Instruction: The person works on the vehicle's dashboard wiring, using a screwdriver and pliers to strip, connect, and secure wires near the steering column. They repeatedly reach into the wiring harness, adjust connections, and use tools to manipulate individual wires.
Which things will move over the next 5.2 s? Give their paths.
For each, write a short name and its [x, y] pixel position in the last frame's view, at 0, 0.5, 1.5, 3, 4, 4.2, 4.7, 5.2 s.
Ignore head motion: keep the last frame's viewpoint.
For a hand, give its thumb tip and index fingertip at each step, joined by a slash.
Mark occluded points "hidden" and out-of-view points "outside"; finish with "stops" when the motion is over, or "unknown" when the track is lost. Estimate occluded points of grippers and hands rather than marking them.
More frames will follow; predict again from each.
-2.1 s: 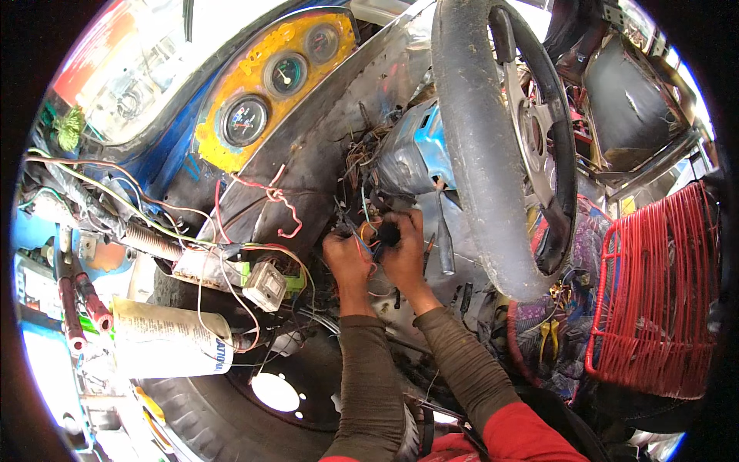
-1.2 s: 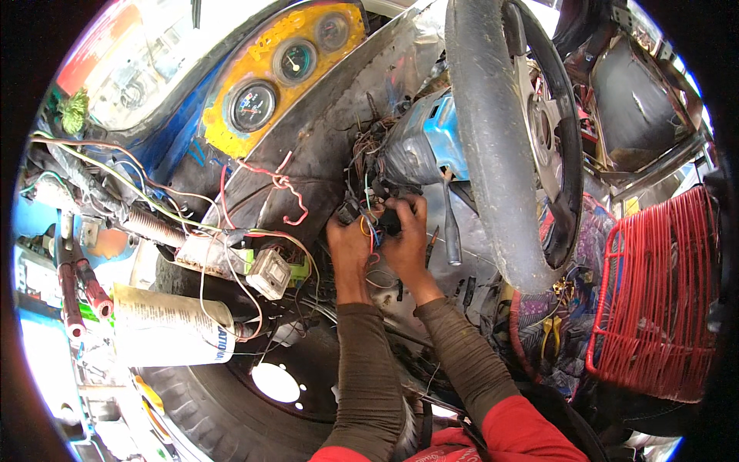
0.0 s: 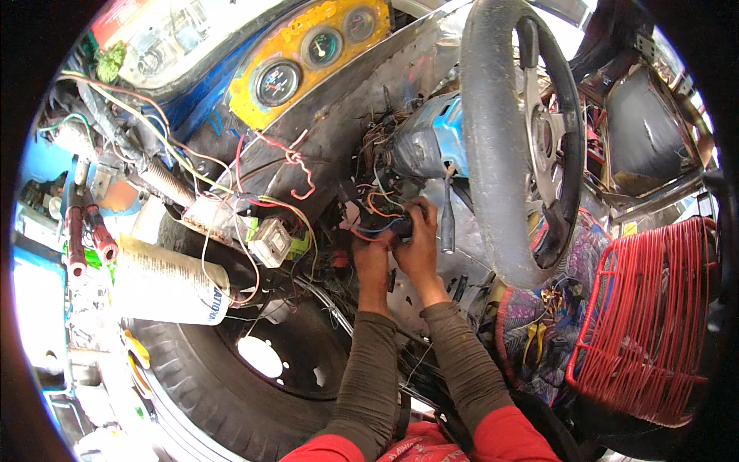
black socket with coloured wires: [385, 229] [380, 224] [373, 218] [375, 211] [360, 213] [357, 219] [355, 216] [364, 213]
black relay: [402, 228] [398, 223] [392, 221] [398, 214] [417, 215] [415, 213] [386, 217] [414, 217]
left hand: [390, 230]/[383, 217] [385, 215]/[379, 206] [382, 203]/[379, 201] [377, 211]/[379, 199] [337, 209]/[346, 193] [332, 200]/[343, 182] [339, 194]/[346, 189] [377, 199]/[350, 195]
right hand: [390, 234]/[404, 207] [394, 239]/[404, 209] [389, 231]/[397, 206] [388, 231]/[401, 207] [409, 231]/[414, 195] [408, 229]/[416, 193] [385, 221]/[398, 188] [407, 214]/[412, 209]

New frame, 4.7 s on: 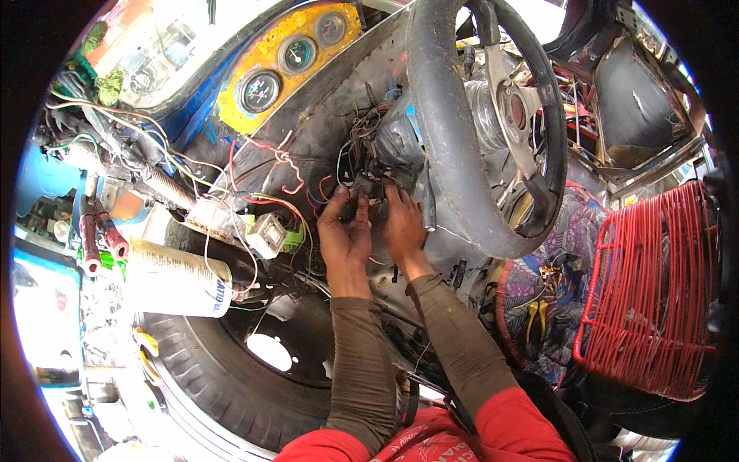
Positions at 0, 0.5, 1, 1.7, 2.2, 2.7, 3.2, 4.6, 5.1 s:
yellow-handled cutting pliers: [537, 315] [537, 315] [537, 315] [537, 315] [537, 315] [540, 312] [542, 308] [640, 316] [409, 265]
black socket with coloured wires: [348, 208] [359, 206] [365, 212] [374, 221] [371, 223] [348, 204] [360, 188] [326, 166] [320, 180]
black relay: [380, 208] [407, 205] [407, 204] [408, 203] [418, 191] hidden hidden hidden hidden
left hand: [330, 189]/[338, 184] [369, 191]/[344, 190] [390, 218]/[388, 213] [365, 210]/[369, 201] [360, 217]/[361, 210] [353, 204]/[354, 197] [367, 199]/[372, 188] [332, 152]/[341, 160] [328, 164]/[328, 170]
right hand: [380, 212]/[388, 178] [399, 203]/[404, 198] [325, 218]/[341, 209] [404, 201]/[408, 191] [409, 190]/[416, 181] [517, 242]/[516, 234] [535, 320]/[555, 309] [630, 332]/[636, 331] [405, 289]/[410, 273]

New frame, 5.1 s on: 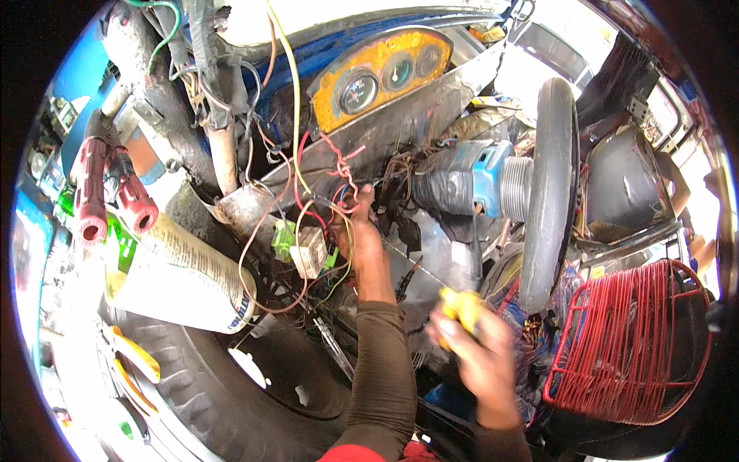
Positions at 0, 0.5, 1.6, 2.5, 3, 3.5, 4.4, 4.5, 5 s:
yellow-handled cutting pliers: [458, 307] [401, 223] [519, 326] [547, 332] [547, 332] [547, 332] hidden hidden hidden
black socket with coloured wires: [350, 202] hidden [446, 347] [445, 433] [609, 284] hidden hidden hidden hidden
dark wiring harness socket: hidden hidden hidden hidden hidden hidden [380, 205] [377, 215] [398, 235]
left hand: [364, 188]/[359, 194] [355, 202]/[356, 209] [389, 325]/[431, 275] outside/[412, 426] [444, 354]/[439, 338] [388, 248]/[385, 241] [354, 207]/[349, 202] [364, 211]/[359, 207] [406, 232]/[404, 233]
right hand: [443, 328]/[441, 314] [392, 223]/[392, 229] [509, 324]/[518, 324] [444, 450]/[436, 429] [602, 290]/[609, 274] [567, 330]/[562, 325] [414, 247]/[419, 232] [419, 250]/[419, 234] [408, 254]/[422, 229]

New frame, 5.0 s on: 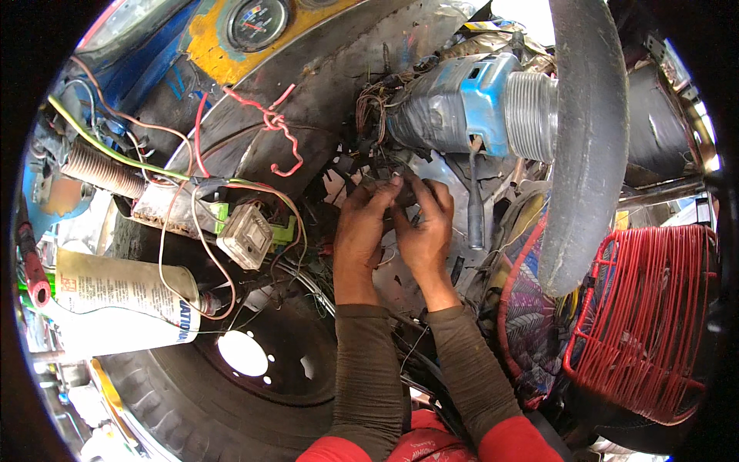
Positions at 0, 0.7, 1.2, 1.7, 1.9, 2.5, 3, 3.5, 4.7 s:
left hand: [390, 180]/[391, 180] [365, 174]/[365, 172] [366, 179]/[374, 172] [361, 176]/[360, 172] [365, 183]/[363, 175] [360, 182]/[367, 173] [393, 189]/[385, 182] [394, 198]/[376, 179] [385, 185]/[377, 175]
right hand: [399, 206]/[411, 174] [395, 192]/[407, 164] [398, 200]/[403, 181] [396, 206]/[396, 182] [395, 202]/[392, 180] [393, 210]/[394, 177] [392, 221]/[400, 176] [397, 213]/[394, 178] [397, 215]/[395, 176]

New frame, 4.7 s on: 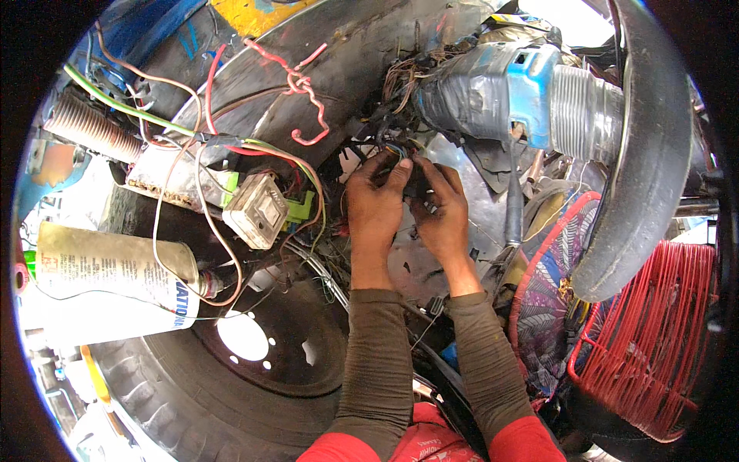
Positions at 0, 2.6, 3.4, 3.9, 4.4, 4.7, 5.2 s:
dark wiring harness socket: [398, 165] hidden hidden hidden hidden [422, 165] [408, 167]
long thin pink wire: hidden [262, 366] [274, 444] outside [479, 356] [466, 332] [435, 300]
left hand: [408, 167]/[399, 156] [292, 397]/[299, 395] [295, 459]/outside outside [434, 170]/[437, 169] [412, 146]/[425, 145] [397, 152]/[411, 151]

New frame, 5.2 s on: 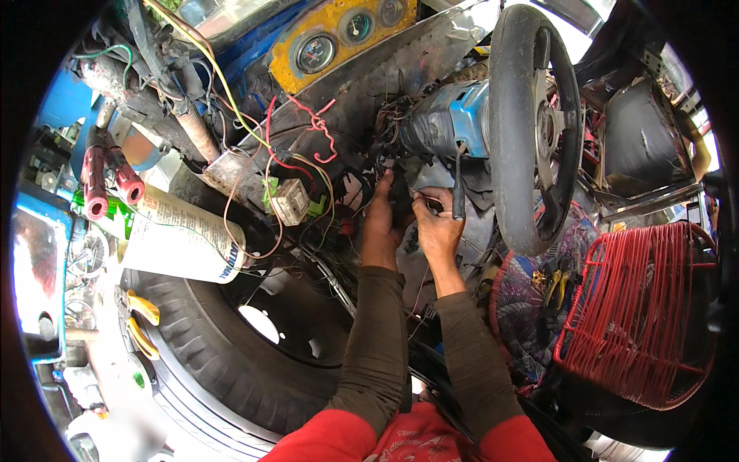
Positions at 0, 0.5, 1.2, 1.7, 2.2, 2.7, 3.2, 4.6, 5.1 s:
yellow-handled cutting pliers: [558, 286] [558, 286] [558, 286] [558, 286] [558, 286] [558, 286] [558, 286] [560, 284] [583, 312]
long thin pink wire: [420, 289] [423, 287] hidden hidden [421, 333] [399, 400] [375, 458] hidden hidden
left hand: [387, 173]/[399, 173] [389, 173]/[402, 178] [385, 179]/[394, 174] [390, 187]/[401, 195] [394, 176]/[402, 177] [442, 295]/[440, 279] outside [425, 189]/[426, 184] [421, 177]/[421, 171]
right hand: [418, 197]/[421, 192] [413, 198]/[418, 191] [412, 204]/[423, 198] [418, 217]/[424, 208] [440, 277]/[436, 277] [441, 369]/[435, 367] outside [548, 290]/[562, 291] [574, 325]/[581, 325]

